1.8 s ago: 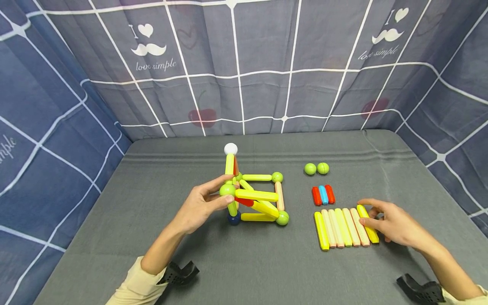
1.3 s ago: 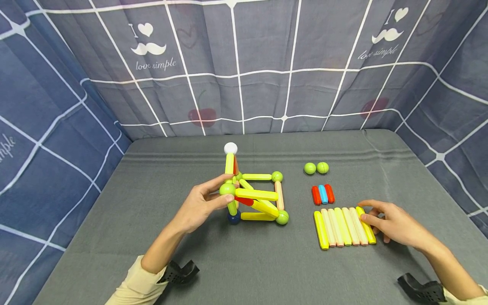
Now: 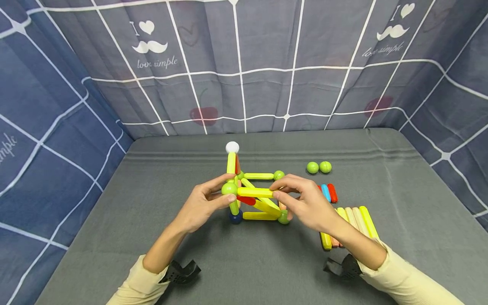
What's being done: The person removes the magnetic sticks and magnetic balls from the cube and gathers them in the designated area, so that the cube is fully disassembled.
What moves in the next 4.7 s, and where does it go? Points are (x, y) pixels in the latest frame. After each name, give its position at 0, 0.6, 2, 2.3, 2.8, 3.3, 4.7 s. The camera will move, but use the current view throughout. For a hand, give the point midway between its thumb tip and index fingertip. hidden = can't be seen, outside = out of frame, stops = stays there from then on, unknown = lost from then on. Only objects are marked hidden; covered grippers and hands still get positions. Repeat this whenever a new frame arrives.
long yellow magnetic stick: (257, 193) (258, 196) (325, 198) (349, 203) (375, 215) (378, 223) (380, 227)
right hand: (269, 197) (268, 199) (322, 193) (346, 198) (369, 208) (371, 215) (340, 195)

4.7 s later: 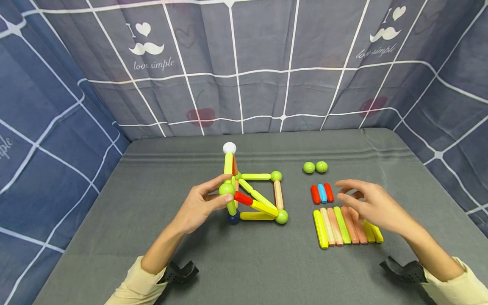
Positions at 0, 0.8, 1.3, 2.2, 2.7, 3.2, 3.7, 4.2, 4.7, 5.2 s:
short red magnetic stick: (243, 199) (243, 199) (243, 198) (244, 196) (247, 190) (252, 182) (258, 177) (285, 175) (330, 179) (337, 186)
right hand: (335, 194) (250, 197) (239, 203) (237, 198) (240, 192) (247, 184) (253, 180) (282, 178) (328, 180) (334, 187)

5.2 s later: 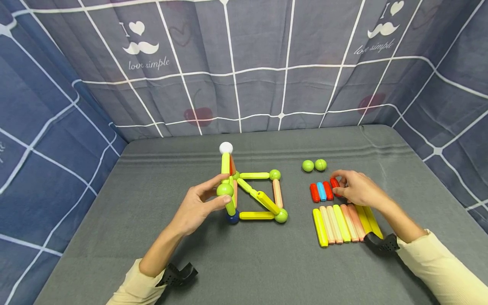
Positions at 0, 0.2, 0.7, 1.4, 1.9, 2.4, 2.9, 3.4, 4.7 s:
long yellow magnetic stick: (268, 202) (268, 202) (268, 202) (268, 202) (268, 202) (263, 204) (261, 205) (268, 198) (341, 208)
right hand: (333, 185) (333, 187) (334, 186) (329, 186) (279, 205) (264, 213) (262, 213) (269, 209) (337, 202)

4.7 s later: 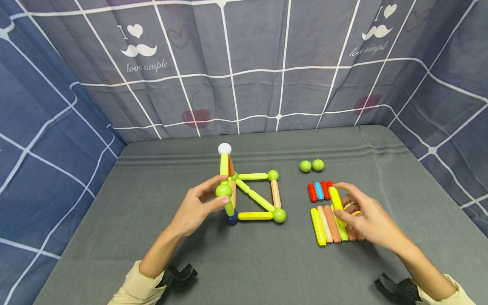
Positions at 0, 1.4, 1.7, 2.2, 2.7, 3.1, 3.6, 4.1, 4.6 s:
long yellow magnetic stick: (338, 207) (378, 220) (377, 219) (376, 215) stops
green magnetic ball: (223, 191) (223, 192) (224, 192) (227, 196) (231, 203) (229, 202) (230, 204) (240, 212) (274, 213)
long pale green magnetic stick: (230, 208) (230, 208) (230, 208) (232, 212) (234, 218) (233, 217) (235, 218) (247, 224) hidden
long pale green magnetic stick: (224, 166) (224, 166) (224, 166) (225, 170) (224, 178) (224, 178) (225, 179) (224, 191) (245, 202)
left hand: (226, 190) (226, 190) (226, 190) (230, 193) (225, 188) (213, 168) (218, 163) (212, 174) (220, 193)
right hand: (334, 201) (373, 207) (343, 208) (278, 218) (279, 218) (279, 218) (279, 218) (281, 202) (276, 183)

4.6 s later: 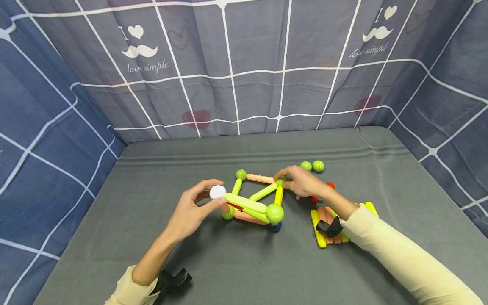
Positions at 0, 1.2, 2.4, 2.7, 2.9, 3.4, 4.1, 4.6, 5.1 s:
green magnetic ball: (274, 213) (281, 197) (285, 199) (293, 193) (296, 193) (326, 166) (330, 165) stops
right hand: (277, 184) (274, 203) (277, 204) (284, 196) (288, 196) (320, 167) (328, 164) (327, 162) (306, 178)

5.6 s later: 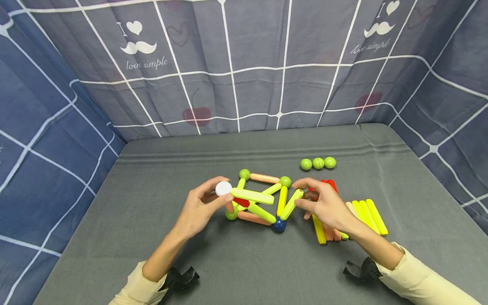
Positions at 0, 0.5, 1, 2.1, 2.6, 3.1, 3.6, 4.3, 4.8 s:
long pale green magnetic stick: (291, 204) (288, 207) (287, 205) (381, 204) (385, 215) stops
long pale green magnetic stick: (252, 196) (252, 196) (252, 196) (252, 196) (252, 196) (252, 196) (252, 196) (252, 195) (254, 208)
right hand: (292, 198) (283, 205) (281, 198) (376, 194) (380, 205) (381, 206) (346, 201) (259, 204) (258, 205)

